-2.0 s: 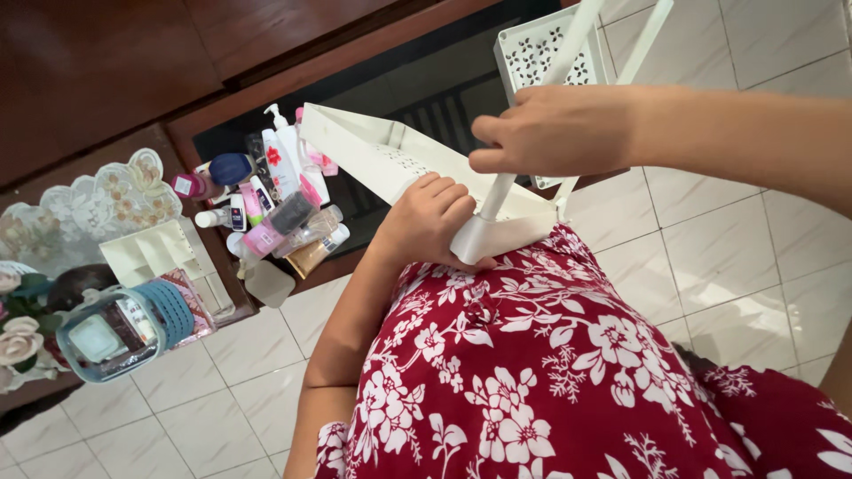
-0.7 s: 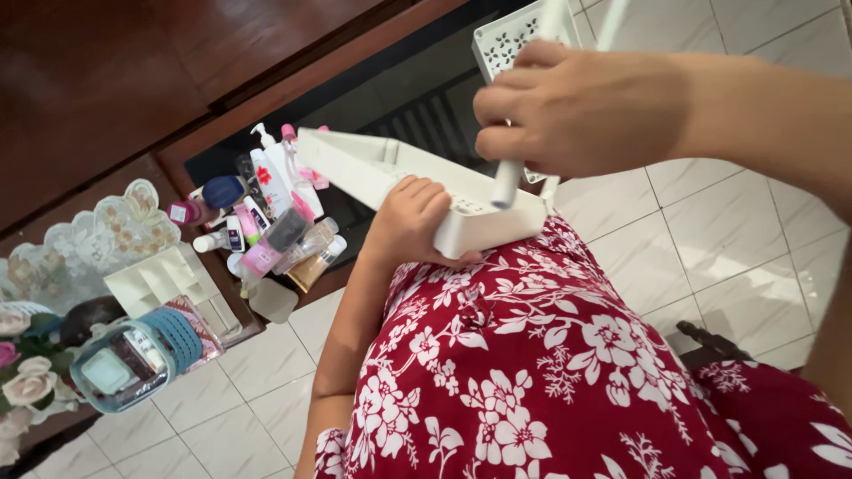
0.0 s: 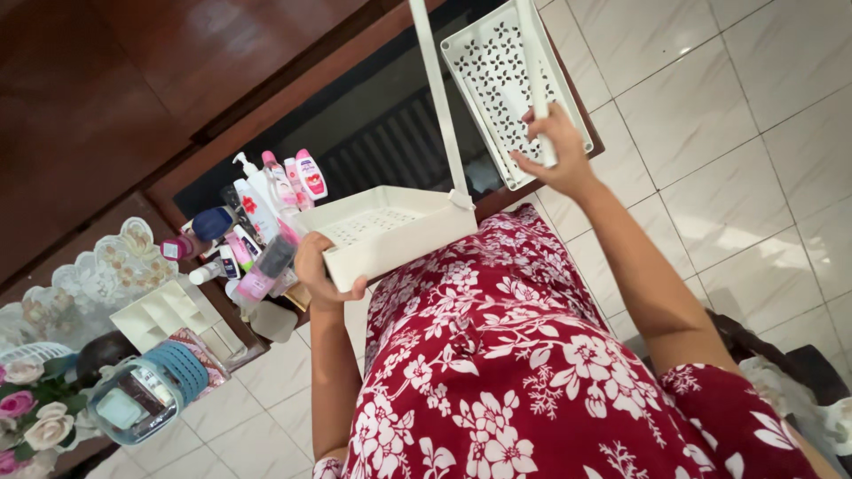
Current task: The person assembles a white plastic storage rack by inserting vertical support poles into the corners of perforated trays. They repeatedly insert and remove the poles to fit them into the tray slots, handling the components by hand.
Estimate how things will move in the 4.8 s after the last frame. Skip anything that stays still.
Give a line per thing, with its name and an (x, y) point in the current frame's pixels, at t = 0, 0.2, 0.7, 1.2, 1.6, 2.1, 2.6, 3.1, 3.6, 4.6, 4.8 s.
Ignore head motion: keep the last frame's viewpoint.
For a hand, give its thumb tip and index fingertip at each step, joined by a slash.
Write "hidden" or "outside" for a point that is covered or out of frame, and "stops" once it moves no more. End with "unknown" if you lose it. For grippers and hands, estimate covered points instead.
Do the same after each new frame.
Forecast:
white perforated plastic tray: (383, 233) (404, 216) (414, 207) (408, 207) (404, 229) (377, 245) (375, 265) (355, 276) (355, 275) (385, 269) (387, 266)
white plastic support pole: (535, 80) (521, 77) (500, 116) (506, 107) hidden hidden hidden hidden hidden hidden hidden
white plastic support pole: (437, 87) (444, 69) (446, 55) (456, 54) (459, 61) (449, 102) (466, 116) (457, 131) (466, 133) (492, 120) (501, 121)
small white plastic hook: (459, 200) (471, 182) (484, 173) (488, 170) hidden hidden hidden hidden (436, 250) (453, 229) (451, 236)
left hand: (369, 274)/(333, 248) (371, 265)/(340, 240) (382, 268)/(348, 244) (388, 272)/(351, 247) (395, 284)/(356, 256) (405, 298)/(354, 276) (409, 319)/(356, 291) (405, 325)/(349, 297) (413, 326)/(356, 302) (425, 323)/(374, 292) (430, 322)/(379, 290)
right hand: (512, 157)/(530, 140) (516, 175)/(525, 149) (517, 169)/(513, 158) (524, 120)/(519, 95) (509, 192)/(460, 181) (502, 216)/(470, 202) (453, 244)/(436, 221) (441, 283)/(409, 258) (437, 267)/(424, 262) (451, 246)/(466, 225) (453, 250)/(441, 221)

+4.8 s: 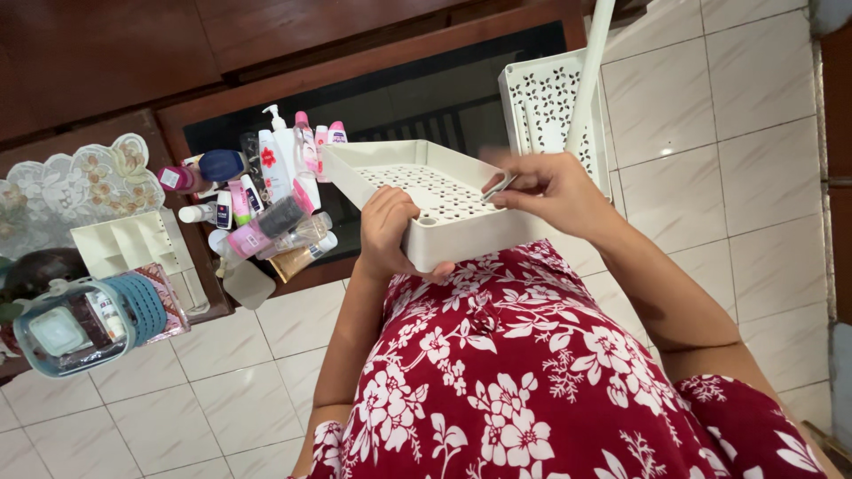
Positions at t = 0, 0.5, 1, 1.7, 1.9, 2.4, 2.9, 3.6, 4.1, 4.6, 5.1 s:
white perforated plastic tray: (433, 197) (424, 178) (448, 189) (459, 193) (459, 164) (413, 140) (455, 171) (416, 161) (458, 167) (404, 165) (475, 191)
white plastic support pole: (590, 73) (557, 67) (559, 67) (612, 88) (608, 89) (597, 100) (612, 130) (536, 90) (569, 97) (518, 92) (583, 124)
small white plastic hook: (499, 186) (490, 181) (514, 207) (595, 129) (578, 131) hidden hidden hidden hidden hidden hidden
left hand: (460, 262)/(416, 221) (468, 247)/(413, 219) (470, 249)/(409, 218) (389, 226)/(379, 170) (436, 248)/(405, 165) (478, 230)/(453, 208) (486, 257)/(452, 232) (498, 230)/(464, 217) (504, 248)/(466, 225) (483, 224)/(458, 208) (505, 275)/(468, 242)
right hand: (499, 199)/(492, 172) (504, 205)/(491, 191) (511, 210)/(496, 205) (598, 91)/(595, 120) (588, 87)/(583, 128) (564, 101)/(565, 153) (594, 167)/(573, 176) (541, 69)/(540, 130) (589, 86)/(547, 151) (520, 65)/(516, 113) (614, 118)/(561, 175)

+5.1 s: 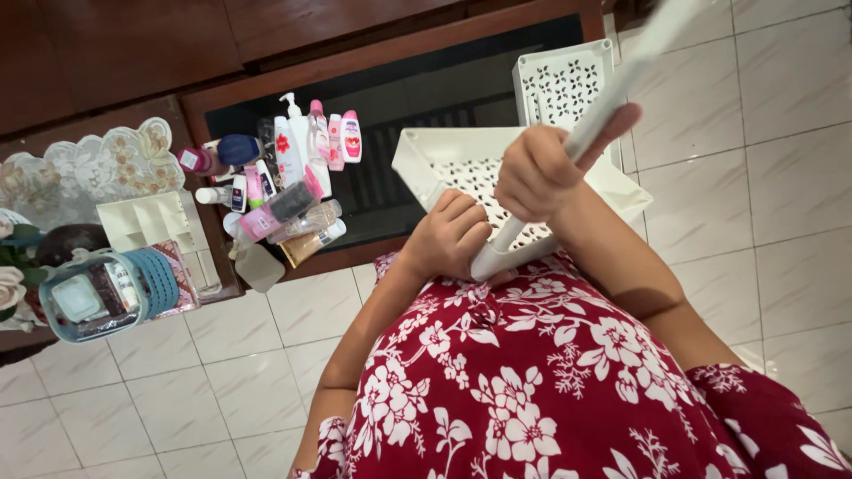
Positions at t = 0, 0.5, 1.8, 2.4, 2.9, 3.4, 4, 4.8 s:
white perforated plastic tray: (486, 184) (408, 156) (448, 167) (429, 160) (435, 172) (436, 166) (434, 169) (440, 171)
white plastic support pole: (596, 117) (533, 79) (599, 105) (552, 96) (539, 100) (555, 109) (539, 105) (531, 100)
left hand: (513, 269)/(477, 235) (489, 220)/(458, 205) (512, 260)/(475, 225) (497, 236)/(472, 214) (500, 242)/(473, 217) (507, 237)/(489, 206) (507, 230)/(484, 206) (509, 237)/(481, 210)
right hand: (628, 110)/(572, 169) (515, 82)/(523, 121) (591, 125)/(581, 154) (541, 103)/(535, 144) (541, 114)/(510, 129) (557, 122)/(530, 144) (542, 124)/(516, 122) (533, 122)/(512, 141)

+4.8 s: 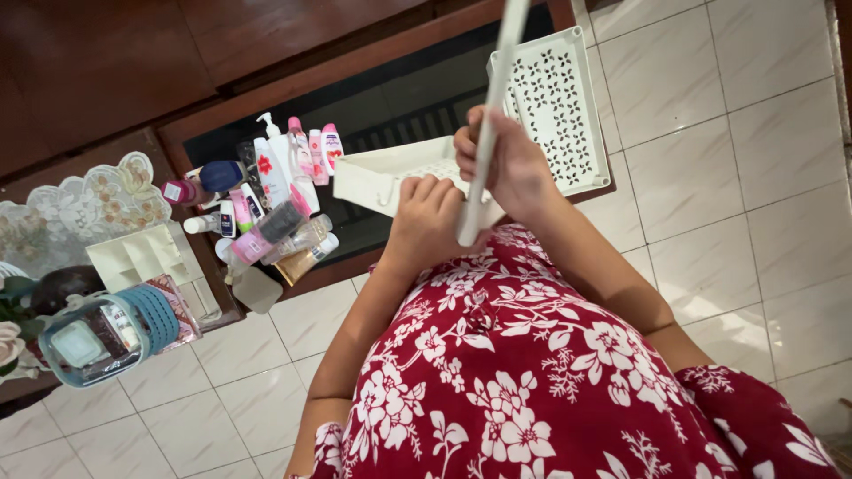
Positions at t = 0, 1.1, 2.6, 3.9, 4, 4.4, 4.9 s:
white perforated plastic tray: (415, 170) (427, 180) (448, 123) (454, 126) (450, 129) (424, 140) (421, 139)
white plastic support pole: (498, 90) (534, 84) hidden (581, 107) stops
left hand: (492, 230)/(460, 206) (478, 237)/(444, 213) (500, 200)/(474, 181) (401, 185)/(381, 176) (399, 193)/(390, 189) (400, 209)/(395, 189) (406, 209)/(395, 188)
right hand: (503, 113)/(484, 133) (535, 103)/(535, 146) (547, 163)/(556, 139) (502, 189)/(500, 160) (500, 193)/(499, 163) (476, 192)/(475, 152) (473, 181)/(471, 152)

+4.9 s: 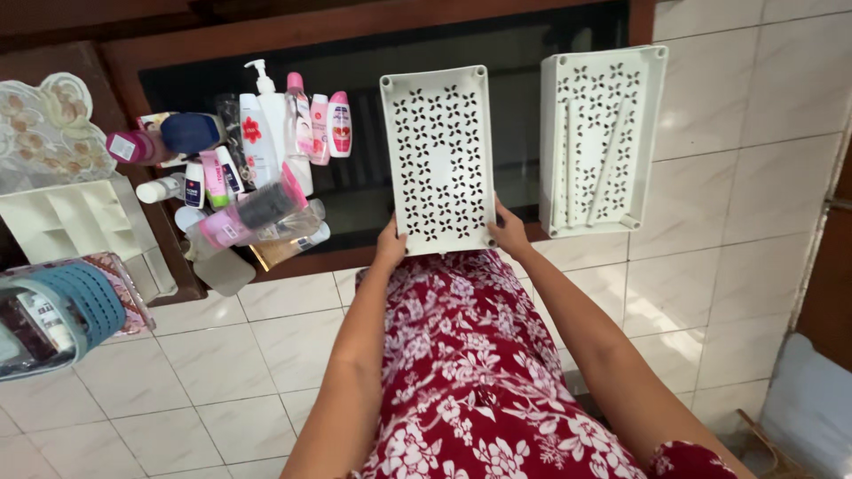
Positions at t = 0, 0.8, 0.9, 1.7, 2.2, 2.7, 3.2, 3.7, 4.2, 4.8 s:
white perforated plastic tray: (439, 162) (442, 168) (443, 175) (439, 179) (443, 188) (441, 190) (430, 203) stops
white plastic support pole: (571, 162) (571, 162) (571, 162) (571, 162) (571, 162) (571, 162) (571, 162) (571, 162) (556, 151) (646, 193)
left hand: (406, 231)/(397, 203) (366, 176)/(338, 167) (369, 185)/(348, 168) (366, 206)/(357, 182) (376, 225)/(363, 203) (373, 222)/(365, 206) (390, 225)/(367, 214) (454, 231)/(447, 215) (475, 250)/(472, 235) (551, 260)/(555, 251)
right hand: (486, 221)/(491, 187) (516, 148)/(494, 135) (510, 140)/(489, 129) (516, 197)/(521, 181) (513, 209)/(527, 191) (510, 207)/(524, 188) (521, 222)/(521, 213) (565, 195)/(567, 183) (561, 204)/(571, 191) (583, 263)/(586, 240)

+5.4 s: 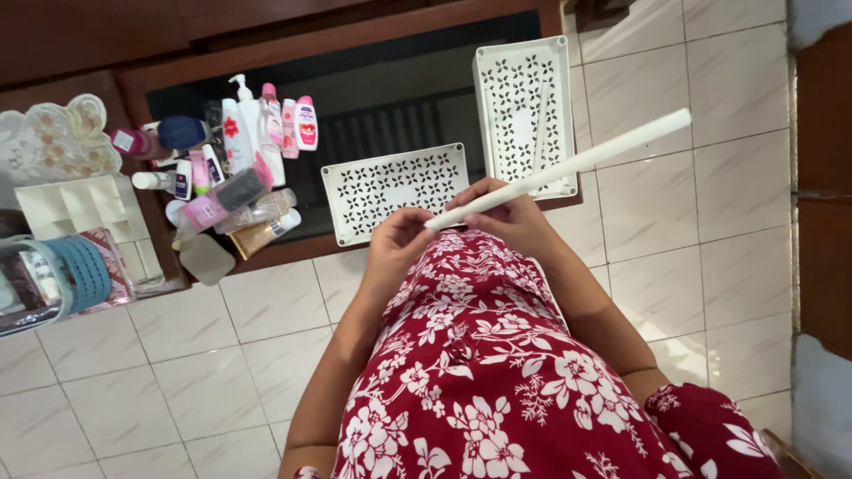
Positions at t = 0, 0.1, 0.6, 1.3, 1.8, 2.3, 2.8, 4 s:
white perforated plastic tray: (397, 193) (397, 193) (397, 193) (397, 193) (397, 193) (397, 193) (397, 193) (414, 200)
white plastic support pole: (559, 169) (535, 188) (425, 221) (377, 261) (362, 241) (356, 289) (359, 266) (351, 261)
left hand: (430, 232)/(430, 219) (408, 236)/(408, 223) (308, 258)/(307, 246) (275, 305)/(260, 292) (264, 244)/(268, 234) (349, 256)/(355, 253) (354, 258)/(357, 253) (365, 250)/(361, 252)
right hand: (468, 217)/(464, 203) (471, 216)/(466, 202) (520, 209)/(507, 194) (471, 237)/(461, 238) (431, 256)/(422, 240) (366, 303)/(367, 291) (373, 282)/(370, 263) (365, 280)/(369, 277)

